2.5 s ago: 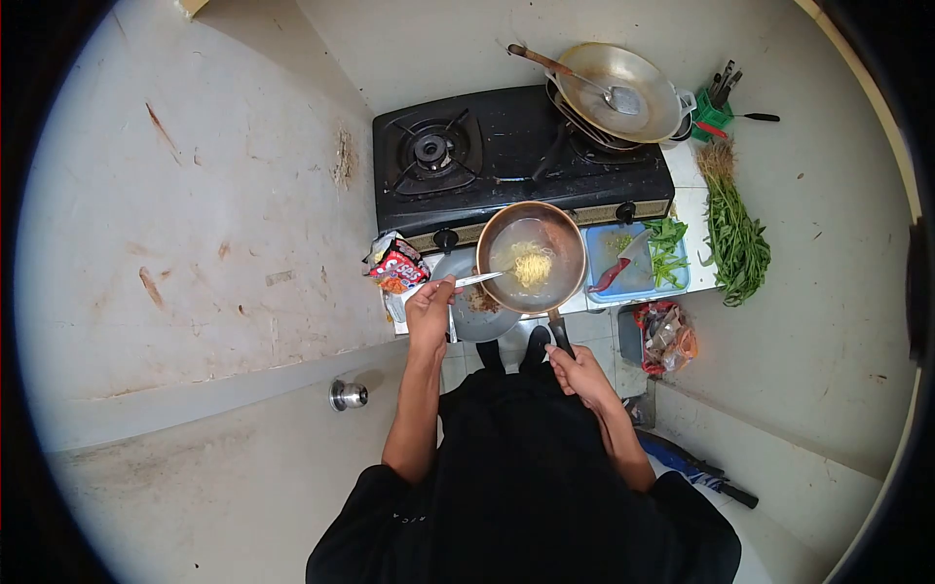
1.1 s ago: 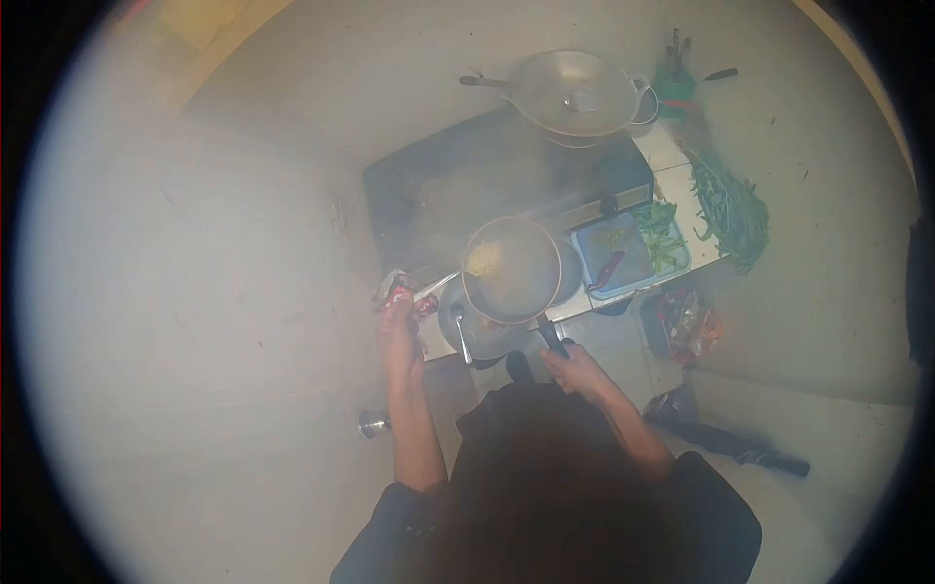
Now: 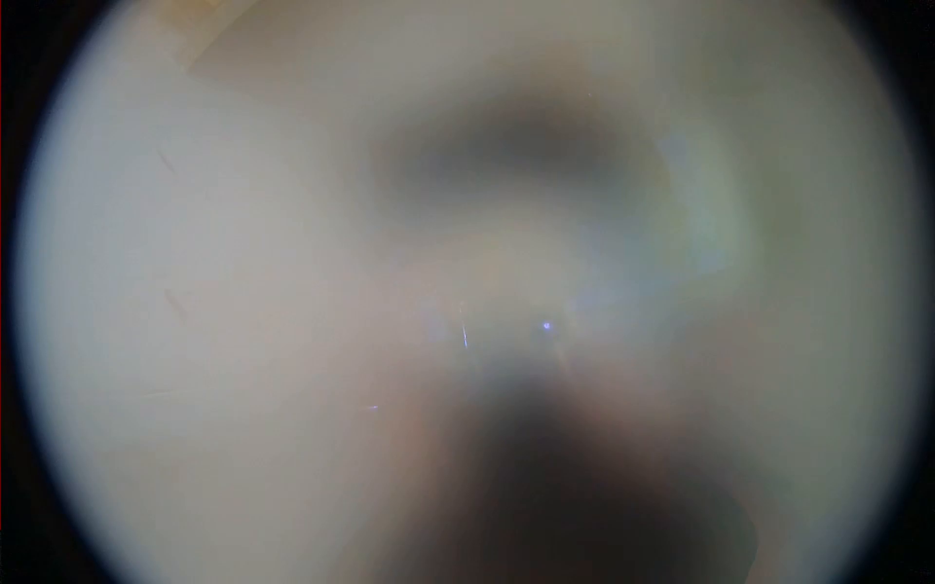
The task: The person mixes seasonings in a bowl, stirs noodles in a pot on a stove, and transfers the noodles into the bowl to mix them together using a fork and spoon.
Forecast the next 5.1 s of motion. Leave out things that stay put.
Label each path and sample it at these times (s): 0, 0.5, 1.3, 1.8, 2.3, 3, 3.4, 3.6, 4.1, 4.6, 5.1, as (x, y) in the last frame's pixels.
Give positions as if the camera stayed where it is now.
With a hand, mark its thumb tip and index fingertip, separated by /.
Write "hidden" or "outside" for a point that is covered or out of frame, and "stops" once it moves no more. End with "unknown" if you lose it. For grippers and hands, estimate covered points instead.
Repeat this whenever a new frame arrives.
metal fork: hidden hidden hidden hidden (433, 318) (476, 252) (475, 252) (474, 256) (490, 280) (495, 290) (480, 274)
yellow cooked noodles: hidden hidden (505, 267) (505, 267) (505, 267) (505, 267) (507, 268) (509, 269) (520, 277) (535, 286) (527, 265)
left hand: (394, 314)/(398, 316) (409, 329)/(414, 332) (430, 323)/(433, 325) (428, 340)/(425, 339) (426, 331)/(422, 326) (471, 256)/(469, 248) (468, 252)/(467, 247) (464, 254)/(462, 250) (469, 272)/(468, 269) (469, 284)/(474, 287) (450, 271)/(455, 276)

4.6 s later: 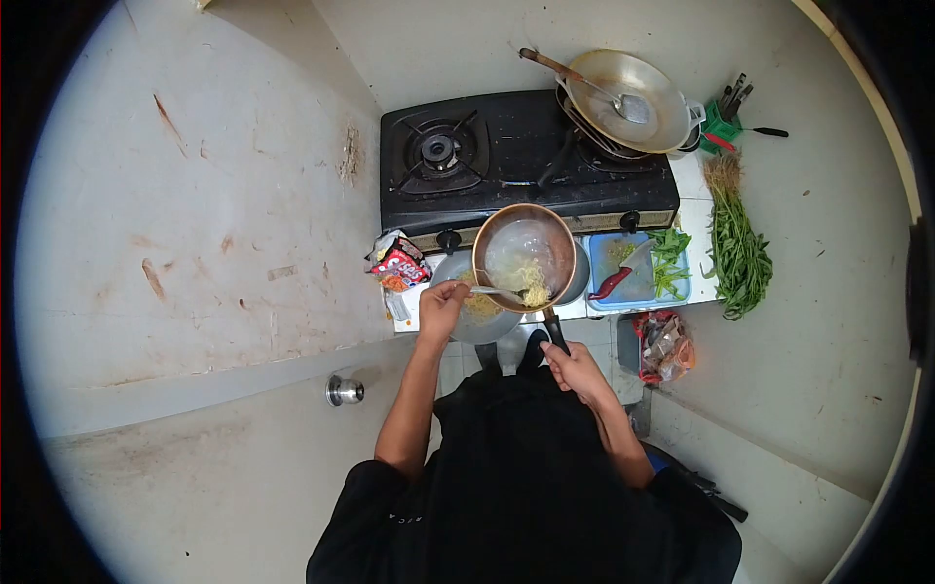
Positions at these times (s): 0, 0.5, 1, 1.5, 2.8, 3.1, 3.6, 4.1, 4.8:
metal fork: (492, 291) (481, 273) (469, 260) (462, 251) (418, 269) (416, 292) (438, 302) (436, 296) (432, 307)
yellow cooked noodles: (532, 291) (530, 270) (523, 255) (521, 243) (479, 250) (465, 274) (482, 297) (492, 293) (481, 302)
left hand: (467, 281)/(471, 284) (451, 265)/(455, 271) (440, 256)/(443, 261) (430, 248)/(436, 252) (384, 276)/(390, 279) (387, 300)/(393, 302) (417, 305)/(417, 307) (409, 303)/(408, 301) (409, 313)/(413, 316)

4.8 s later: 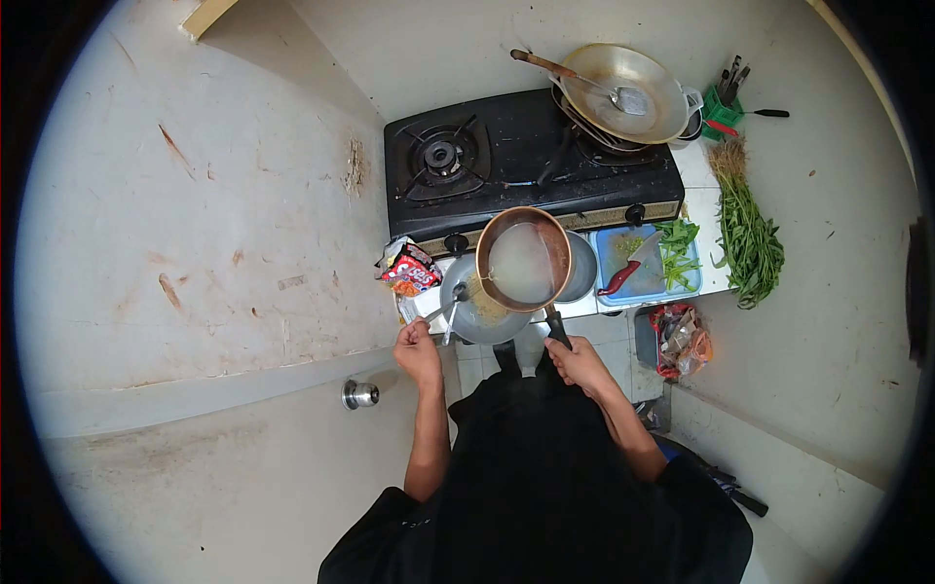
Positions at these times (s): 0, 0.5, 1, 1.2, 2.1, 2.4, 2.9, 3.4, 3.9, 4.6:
metal fork: (441, 310) (439, 305) (429, 304) (422, 303) (437, 294) (422, 283) (490, 247) (495, 251) (487, 268) (483, 283)
left hand: (418, 316)/(423, 319) (421, 316)/(427, 318) (407, 318)/(412, 318) (398, 318)/(404, 318) (425, 304)/(424, 298) (414, 285)/(414, 279) (482, 258)/(483, 249) (482, 265)/(486, 257) (474, 264)/(474, 261) (459, 269)/(458, 272)

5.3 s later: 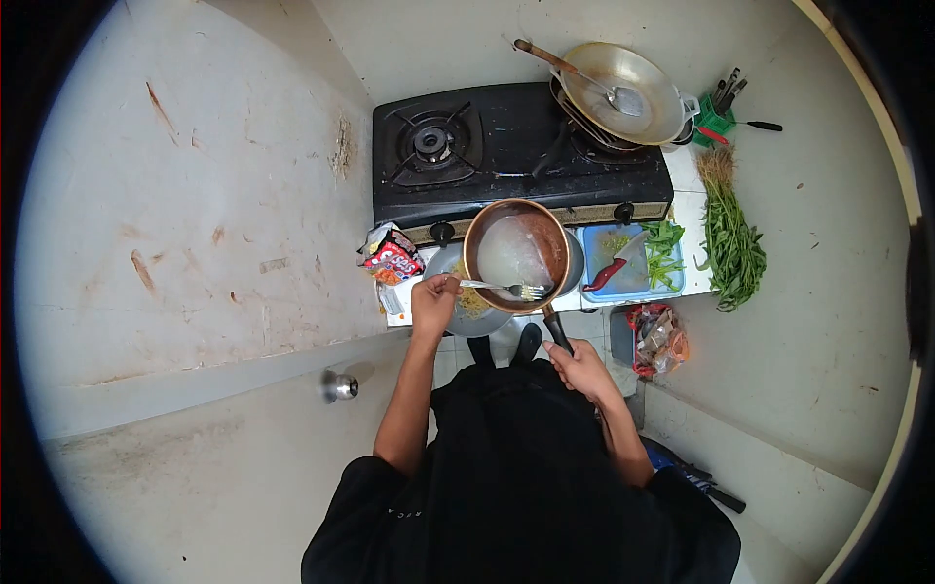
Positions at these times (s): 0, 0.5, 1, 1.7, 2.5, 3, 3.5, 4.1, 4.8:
copper saucepan with black handle: (517, 255) (526, 251) (530, 246) (536, 244) (528, 245) (523, 249) (518, 255) (522, 252) (525, 250)
metal fork: (491, 286) (474, 273) (441, 263) (401, 263) (436, 276) (476, 232) (481, 232) (470, 259) (489, 277)
left hand: (457, 272)/(461, 280) (436, 262)/(442, 268) (396, 257)/(403, 262) (355, 264)/(364, 267) (419, 279)/(421, 275) (465, 235)/(469, 229) (463, 229)/(463, 227) (451, 245)/(449, 248) (462, 266)/(466, 273)

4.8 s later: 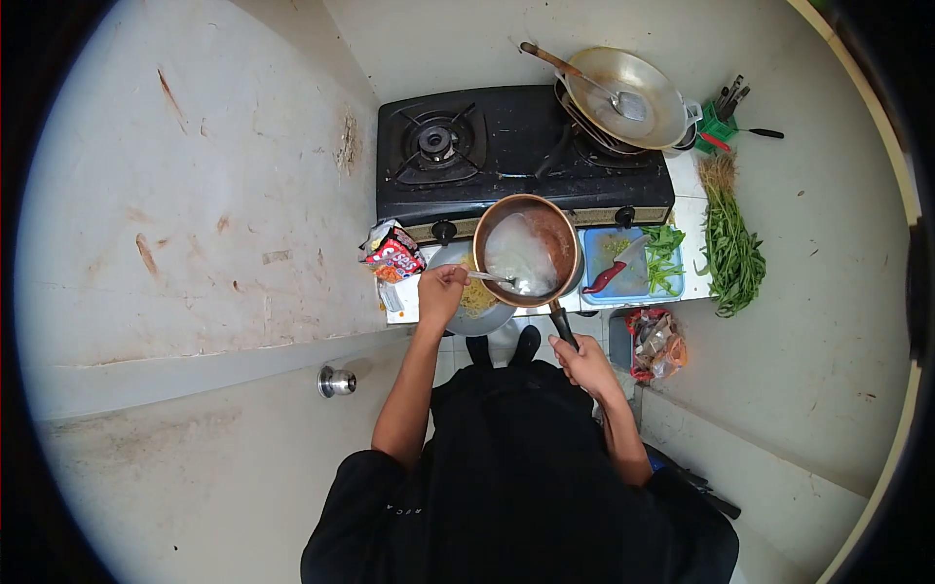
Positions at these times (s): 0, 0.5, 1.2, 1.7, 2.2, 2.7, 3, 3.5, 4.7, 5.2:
copper saucepan with black handle: (526, 250) (526, 250) (526, 248) (526, 246) (528, 241) (522, 245) (487, 235) (427, 143) (427, 120) (427, 119)
metal fork: (489, 276) (494, 282) (480, 265) (438, 263) (419, 277) (435, 285) (420, 293) (412, 302) stops
left hand: (463, 264)/(467, 271) (461, 270)/(464, 277) (439, 255)/(445, 263) (394, 260)/(401, 262) (390, 273)/(395, 277) (415, 278)/(414, 278) (402, 292)/(404, 297) (396, 304)/(400, 305) (405, 294)/(407, 296) (405, 294)/(407, 296)
right hand: (552, 336)/(561, 354) (552, 336)/(562, 354) (552, 333)/(560, 350) (552, 329)/(562, 348) (554, 326)/(566, 346) (551, 330)/(563, 348) (525, 319)/(537, 336) (455, 212)/(468, 230) (433, 165)/(437, 179) (437, 160)/(430, 175)

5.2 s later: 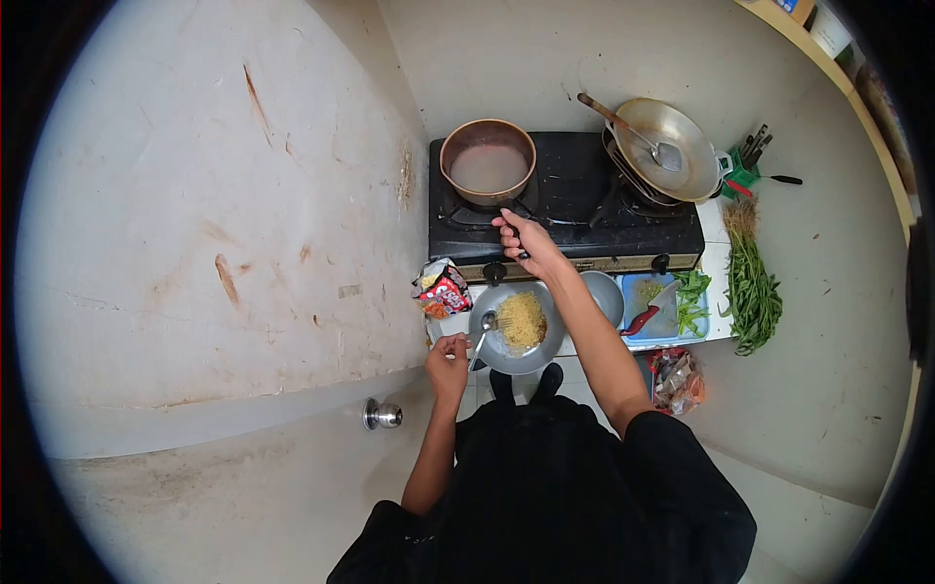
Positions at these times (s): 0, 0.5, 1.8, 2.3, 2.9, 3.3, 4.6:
metal fork: (470, 345) (493, 332) (515, 338) (539, 335) (558, 338) (561, 335) (555, 330)
metal spoon: (481, 340) (481, 340) (481, 340) (481, 340) (485, 337) (482, 326) (494, 318)
left hand: (462, 332)/(462, 335) (474, 331)/(474, 334) (515, 343)/(514, 336) (475, 353)/(460, 332) (472, 361)/(469, 355) (468, 340)/(467, 327) (480, 312)/(486, 312)
right hand: (504, 206)/(495, 220) (507, 205)/(491, 217) (518, 344)/(517, 333) (543, 336)/(545, 329) (561, 334)/(564, 330) (563, 334)/(566, 330) (563, 326)/(565, 322)

